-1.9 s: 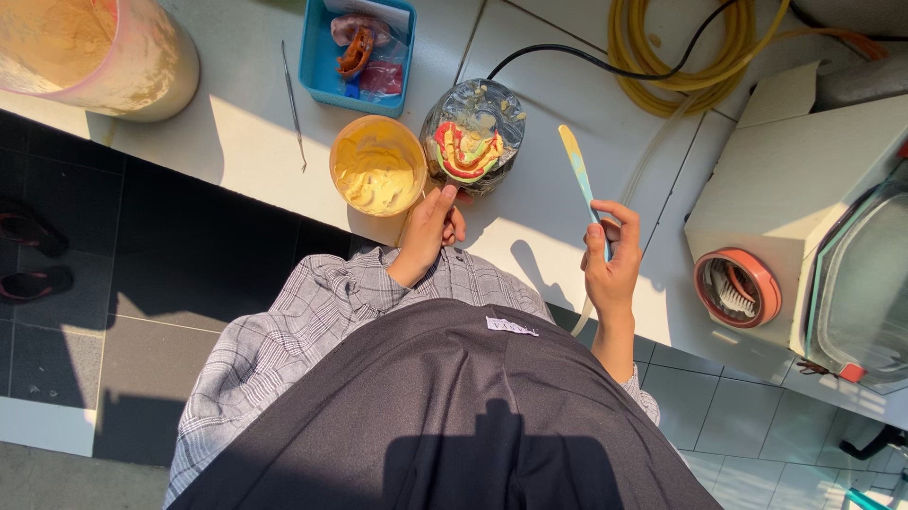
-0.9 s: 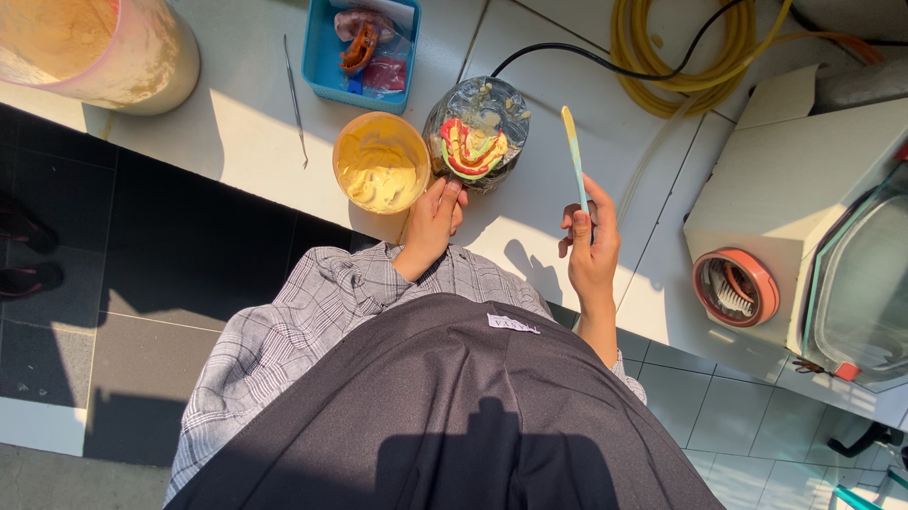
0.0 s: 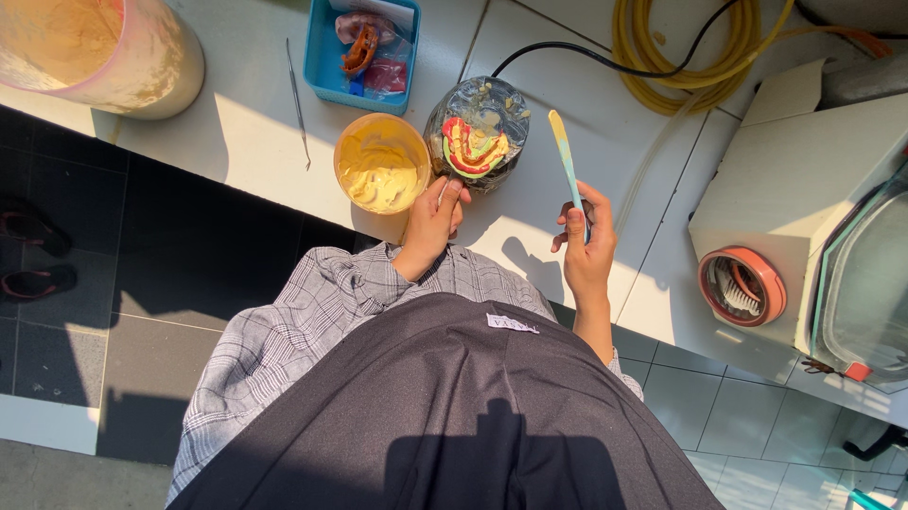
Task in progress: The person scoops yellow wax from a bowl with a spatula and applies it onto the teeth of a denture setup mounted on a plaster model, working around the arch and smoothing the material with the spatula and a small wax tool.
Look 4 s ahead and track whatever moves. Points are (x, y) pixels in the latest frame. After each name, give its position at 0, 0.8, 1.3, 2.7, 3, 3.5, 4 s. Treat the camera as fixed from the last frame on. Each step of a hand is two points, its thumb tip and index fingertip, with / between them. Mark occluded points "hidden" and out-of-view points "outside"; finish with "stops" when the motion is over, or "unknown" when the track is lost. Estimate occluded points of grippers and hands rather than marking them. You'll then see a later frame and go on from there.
light blue plastic spatula: (570, 173) (547, 209) (503, 228) (495, 207) (548, 231) (610, 246) (600, 206)
green dental tray with red impression: (474, 149) (468, 147) (439, 146) (442, 147) (493, 169) (492, 165) (487, 161)
left hand: (455, 182)/(466, 202) (459, 189)/(471, 198) (415, 185)/(426, 193) (419, 180)/(429, 198) (465, 200)/(472, 217) (468, 194)/(474, 213) (467, 193)/(471, 210)
right hand: (573, 208)/(576, 186) (555, 230)/(558, 222) (517, 240)/(518, 233) (480, 180)/(475, 193) (523, 214)/(517, 222) (588, 237)/(578, 243) (576, 205)/(563, 209)

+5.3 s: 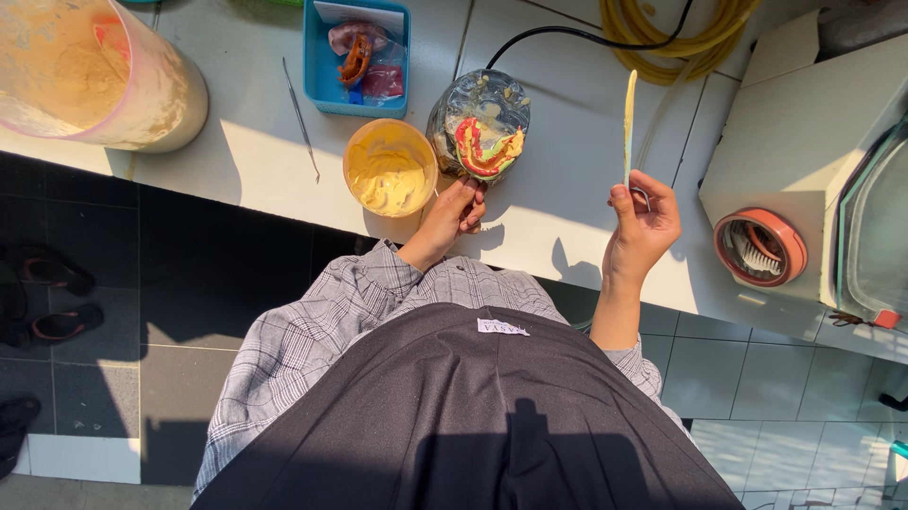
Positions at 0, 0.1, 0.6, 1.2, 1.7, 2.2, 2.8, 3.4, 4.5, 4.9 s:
light blue plastic spatula: (627, 146) (629, 145) (631, 171) (637, 170) (633, 168) (481, 201) (433, 185) (429, 193) (579, 190) (580, 188)
green dental tray with red impression: (487, 150) (487, 150) (490, 150) (489, 150) (489, 145) (492, 141) (497, 132) (496, 133) stops
right hand: (616, 187)/(635, 176) (619, 188)/(637, 177) (663, 189)/(666, 192) (675, 197)/(672, 195) (656, 207)/(666, 206) (505, 220)/(505, 207) (447, 180)/(442, 170) (455, 177)/(442, 178) (601, 210)/(601, 196) (603, 208)/(602, 193)

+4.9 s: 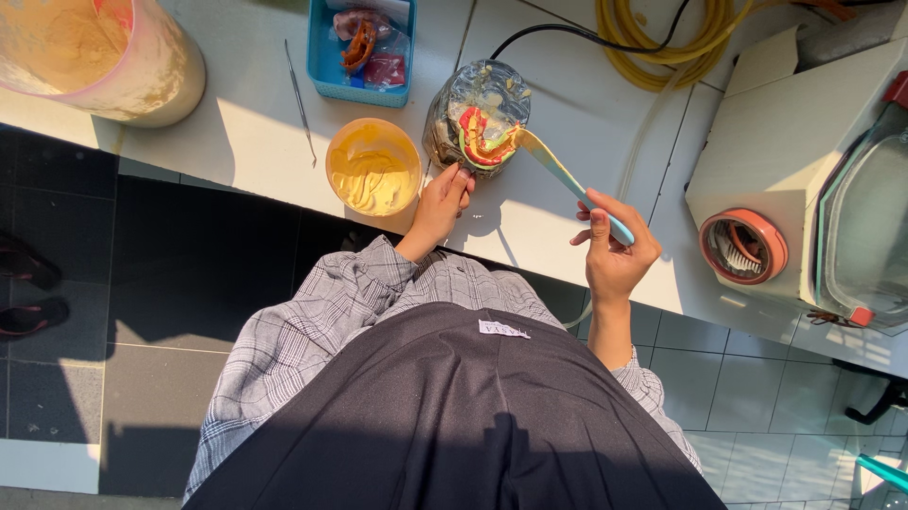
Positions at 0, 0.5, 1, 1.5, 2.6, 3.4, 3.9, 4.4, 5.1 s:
light blue plastic spatula: (573, 184) (614, 179) (606, 184) (592, 187) (383, 185) (377, 166) stops
green dental tray with red impression: (487, 139) (488, 139) (486, 139) (486, 138) (490, 140) (513, 128) hidden hidden (495, 143)
thin metal wax carver: (299, 102) (299, 102) (299, 102) (299, 102) (299, 102) (314, 110) (305, 112) (276, 107) (572, 104)
left hand: (465, 170)/(470, 190) (464, 169)/(470, 188) (466, 165)/(473, 182) (471, 161)/(477, 180) (463, 176)/(485, 170) (491, 185)/(497, 161) (509, 185)/(518, 177) (512, 191)/(517, 175) (475, 163)/(481, 186)
right hand: (595, 205)/(594, 191) (643, 208)/(638, 191) (633, 213)/(628, 197) (617, 213)/(615, 198) (411, 223)/(393, 194) (305, 85)/(292, 95) (276, 93)/(280, 95) (277, 98)/(273, 93) (546, 98)/(546, 92)

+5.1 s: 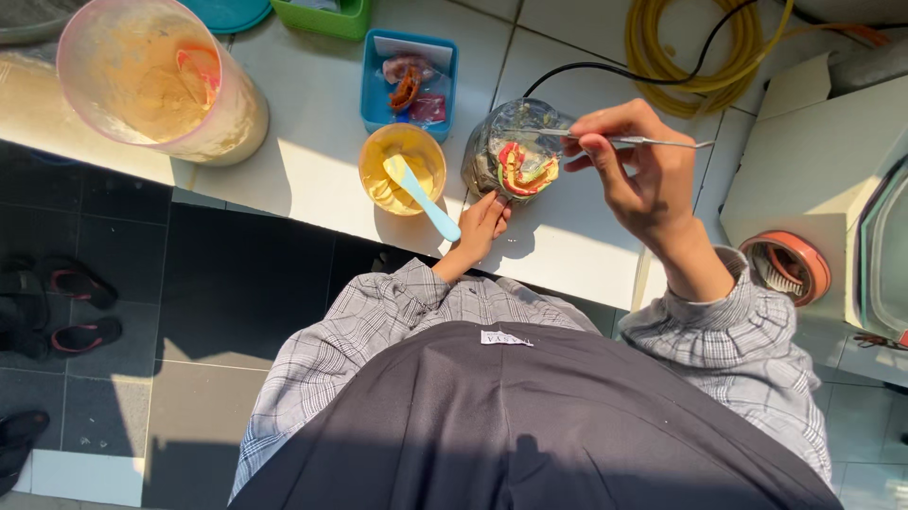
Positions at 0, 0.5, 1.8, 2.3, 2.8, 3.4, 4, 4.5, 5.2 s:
green dental tray with red impression: (526, 169) (506, 182) stops
thin metal wax carver: (610, 137) (573, 234) (547, 221) (552, 221) (551, 222) (543, 218) (540, 216) stops
left hand: (507, 188)/(513, 209) (484, 210)/(489, 221) (479, 205)/(481, 224) stops
right hand: (584, 132)/(583, 127) (561, 233)/(565, 226) (531, 214)/(535, 212) (538, 214)/(538, 211) (537, 215)/(537, 212) (529, 213)/(531, 210) (522, 210)/(528, 205) stops

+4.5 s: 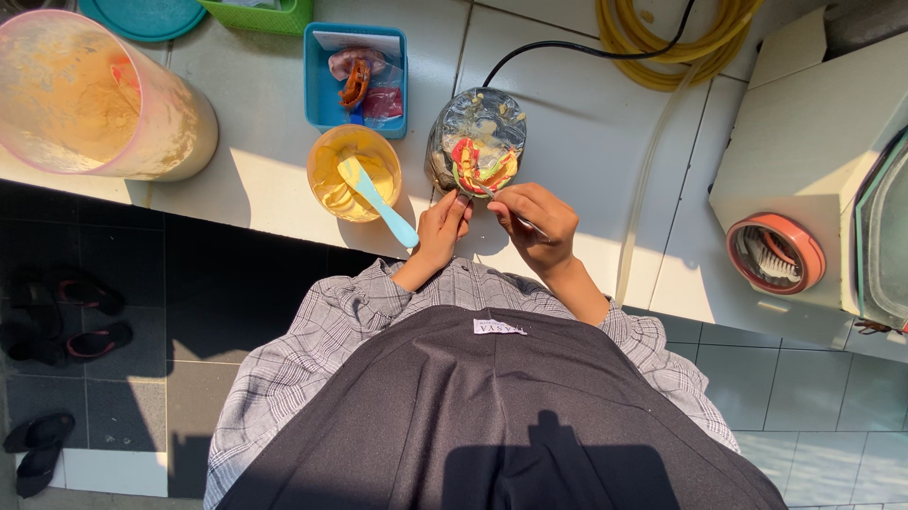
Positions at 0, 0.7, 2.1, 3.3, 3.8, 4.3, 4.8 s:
thin metal wax carver: (509, 207) (513, 203) (516, 217) (511, 214) (534, 200) (518, 170) (503, 149)
right hand: (489, 203)/(497, 199) (493, 201)/(500, 197) (496, 215)/(502, 207) (500, 215)/(503, 208) (514, 196)/(513, 190) (495, 160)/(500, 160) (481, 144)/(486, 142)

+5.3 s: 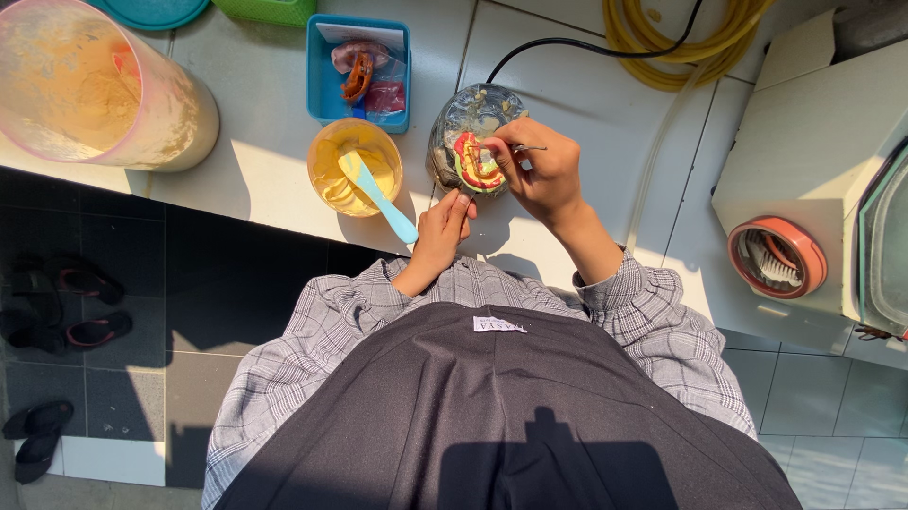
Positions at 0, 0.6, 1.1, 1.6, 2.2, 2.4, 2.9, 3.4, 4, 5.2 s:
light blue plastic spatula: (379, 197) (379, 197) (379, 197) (379, 197) (383, 193) (381, 179) (401, 179) (412, 166) (566, 135) (599, 143)
green dental tray with red impression: (480, 163) (478, 163) (477, 163) (478, 163) (490, 158) (494, 156) (503, 147) (526, 142) (501, 147) (502, 149)
thin metal wax carver: (509, 147) (515, 148) (518, 151) (512, 153) (397, 198) (396, 206) (441, 196) (462, 134) (641, 126) (676, 130)
left hand: (465, 196)/(469, 218) (463, 196)/(467, 219) (463, 195)/(467, 218) (466, 197)/(469, 220) (453, 199)/(468, 194) (475, 200)/(494, 183) (487, 196)/(482, 174) (476, 188)/(483, 204) stops
right hand: (489, 137)/(492, 139) (495, 137)/(498, 140) (496, 141)/(498, 144) (489, 145)/(494, 146) (403, 251)/(410, 221) (407, 229)/(396, 214) (425, 192)/(418, 180) (447, 148)/(468, 151) (614, 145)/(640, 145) (640, 159)/(676, 158)

